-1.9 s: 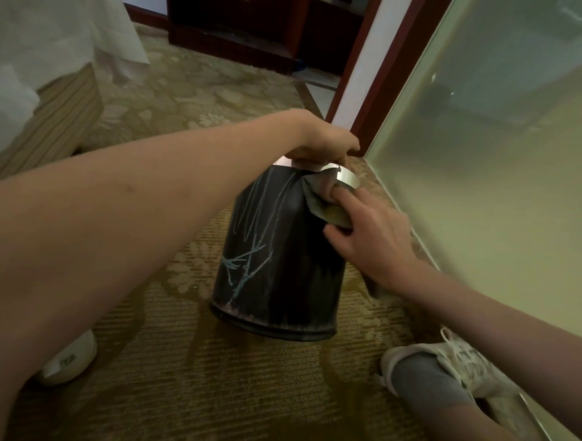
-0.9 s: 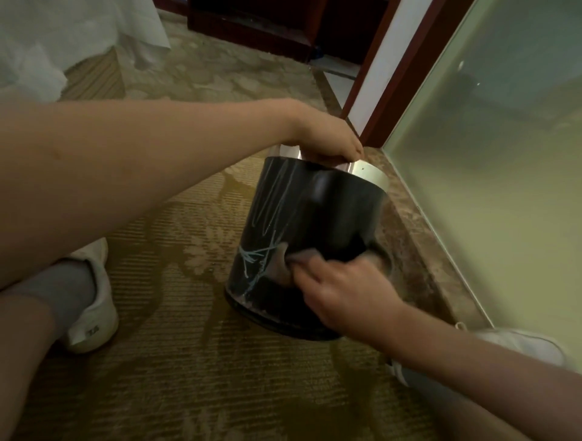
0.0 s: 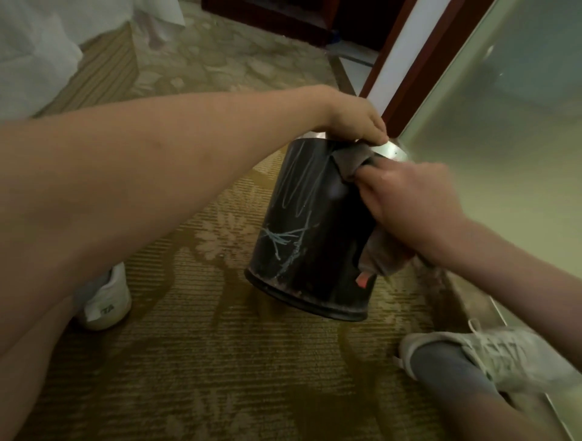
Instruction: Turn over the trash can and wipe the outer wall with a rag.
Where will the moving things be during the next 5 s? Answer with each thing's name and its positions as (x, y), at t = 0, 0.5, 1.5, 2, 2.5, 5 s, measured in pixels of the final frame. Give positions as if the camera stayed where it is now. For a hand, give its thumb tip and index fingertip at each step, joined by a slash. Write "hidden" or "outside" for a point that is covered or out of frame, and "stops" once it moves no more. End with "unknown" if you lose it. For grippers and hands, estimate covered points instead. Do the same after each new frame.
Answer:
black trash can with silver rim: (323, 225) (325, 225) (311, 216) (297, 213) (307, 216) (341, 233)
gray rag: (351, 163) (352, 161) (342, 195) (325, 221) (305, 238) hidden
left hand: (387, 141)/(386, 147) (393, 140)/(391, 149) (354, 122)/(337, 143) (327, 118)/(317, 138) (348, 119)/(332, 134) (376, 135)/(375, 147)
right hand: (365, 175)/(369, 178) (361, 185)/(358, 185) (340, 226)/(337, 216) (334, 246)/(330, 237) (324, 268)/(314, 251) unknown

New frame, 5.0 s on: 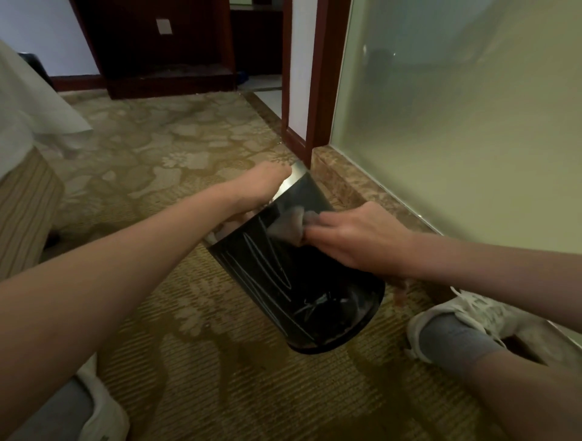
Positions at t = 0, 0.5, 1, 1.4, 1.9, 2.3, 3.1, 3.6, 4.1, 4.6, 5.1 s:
black trash can with silver rim: (296, 264) (303, 260) (300, 263) (300, 286) (300, 288) (302, 289) (283, 276) (267, 252) (254, 249) (262, 246) (263, 246)
gray rag: hidden (297, 203) (281, 225) (267, 253) (275, 227) (277, 232) (274, 209) (318, 217) (306, 278) (286, 314) (285, 282)
left hand: (288, 166)/(290, 178) (300, 162)/(295, 173) (296, 165)/(294, 175) (279, 193)/(264, 222) (262, 199)/(244, 227) (264, 202)/(246, 232) (255, 185)/(239, 213) (216, 181)/(211, 204) (224, 175)/(216, 192) (242, 174)/(237, 169) (255, 175)/(252, 163)

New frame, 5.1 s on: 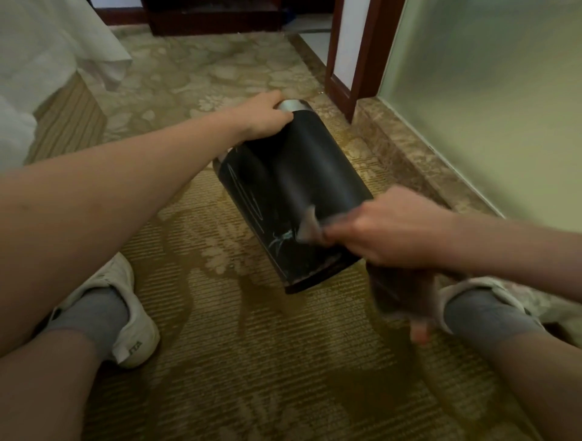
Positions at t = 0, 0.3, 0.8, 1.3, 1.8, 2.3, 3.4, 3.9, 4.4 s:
black trash can with silver rim: (293, 193) (314, 200) (321, 210) (308, 209) (308, 198) (310, 204) (319, 207) (324, 212) (321, 215)
gray rag: (312, 228) (337, 274) (335, 251) (312, 222) (302, 219) (303, 235) (313, 251) (307, 198) (311, 171)
left hand: (292, 112)/(290, 100) (315, 121)/(322, 112) (341, 130)/(324, 130) (342, 103)/(319, 110) (321, 101)/(329, 99) (312, 108)/(319, 115) (327, 108)/(336, 104) (336, 112)/(345, 108) (323, 110)/(344, 122)
right hand: (340, 233)/(317, 226) (373, 297)/(353, 287) (370, 260)/(353, 244) (343, 244)/(323, 228) (329, 263)/(310, 249) (330, 260)/(314, 248) (343, 243)/(320, 234) (334, 221)/(314, 215) (337, 188)/(321, 176)

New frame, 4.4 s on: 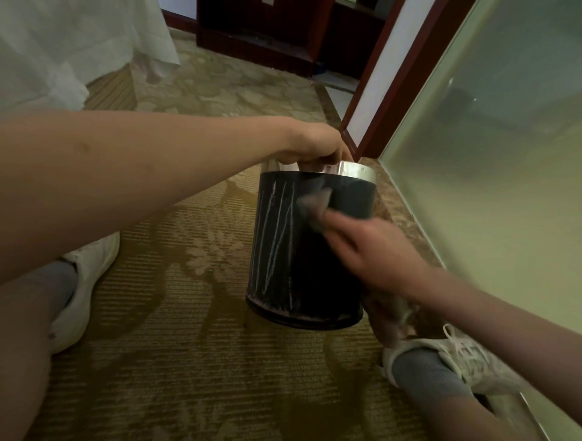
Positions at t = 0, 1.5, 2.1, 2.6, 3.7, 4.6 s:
black trash can with silver rim: (311, 246) (318, 234) (308, 231) (292, 225) (296, 224) (297, 227)
gray rag: (315, 206) (304, 287) (322, 260) (324, 222) (308, 251) (348, 206)
left hand: (337, 162)/(350, 176) (342, 158)/(333, 165) (330, 151)/(318, 166) (299, 144)/(291, 160) (294, 144)/(288, 158) (297, 134)/(289, 158)
right hand: (333, 226)/(322, 213) (322, 316)/(305, 302) (337, 284)/(326, 272) (328, 258)/(317, 243) (324, 275)/(308, 260) (350, 232)/(343, 227)

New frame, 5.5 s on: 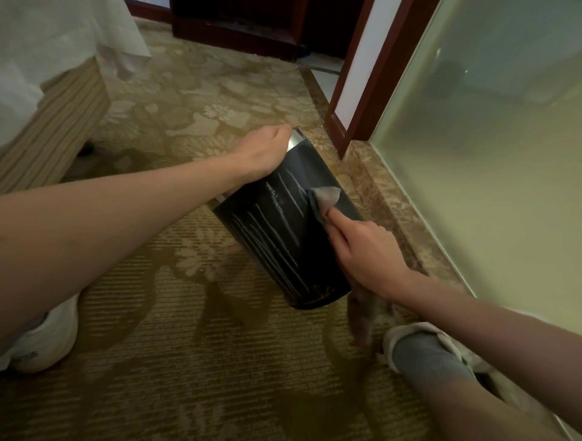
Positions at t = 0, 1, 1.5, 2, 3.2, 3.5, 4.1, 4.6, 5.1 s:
black trash can with silver rim: (291, 220) (295, 224) (297, 224) (297, 226) (300, 227) (298, 228) (282, 223) (280, 228) (280, 231)
gray rag: (324, 201) (308, 217) (290, 241) (289, 246) (294, 195) (294, 190) (296, 183) (292, 216) (286, 206)
left hand: (286, 123)/(289, 145) (295, 127)/(295, 157) (305, 124)/(302, 142) (303, 124)/(301, 142) (310, 118)/(304, 136) (309, 136)/(306, 160) (295, 126)/(268, 155) (311, 137)/(304, 155) (303, 139)/(295, 156)
right hand: (329, 224)/(324, 219) (320, 251)/(309, 232) (320, 259)/(300, 241) (328, 261)/(301, 243) (313, 219)/(300, 202) (313, 219)/(300, 199) (308, 214)/(298, 199) (299, 250)/(287, 235) (299, 247)/(284, 236)

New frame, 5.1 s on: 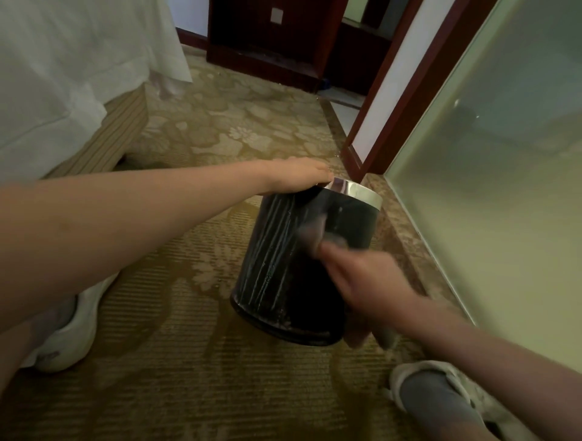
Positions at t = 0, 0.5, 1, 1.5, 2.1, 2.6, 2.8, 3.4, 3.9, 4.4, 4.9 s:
black trash can with silver rim: (304, 258) (309, 256) (310, 254) (309, 248) (313, 252) (315, 251) (312, 253) (318, 254) (320, 253) (326, 259) (321, 255)
gray rag: (314, 236) (294, 252) (302, 245) (283, 309) (287, 284) (287, 271) (318, 212) (294, 267) (301, 282) (308, 308) (316, 301)
left hand: (333, 176)/(325, 191) (337, 176)/(334, 188) (342, 176)/(338, 185) (337, 171)/(332, 174) (347, 173)/(340, 180) (345, 173)/(337, 181) (348, 175)/(339, 182) (355, 177)/(345, 183) (361, 182)/(353, 188) (370, 189)/(358, 200) (367, 181)/(353, 191)
right hand: (323, 276)/(309, 264) (309, 272)/(292, 260) (313, 278)/(295, 265) (305, 330)/(287, 319) (311, 299)/(289, 287) (309, 273)/(293, 262) (328, 245)/(313, 231) (315, 272)/(296, 263) (321, 295)/(302, 287) (332, 317)/(314, 308) (337, 321)/(317, 305)

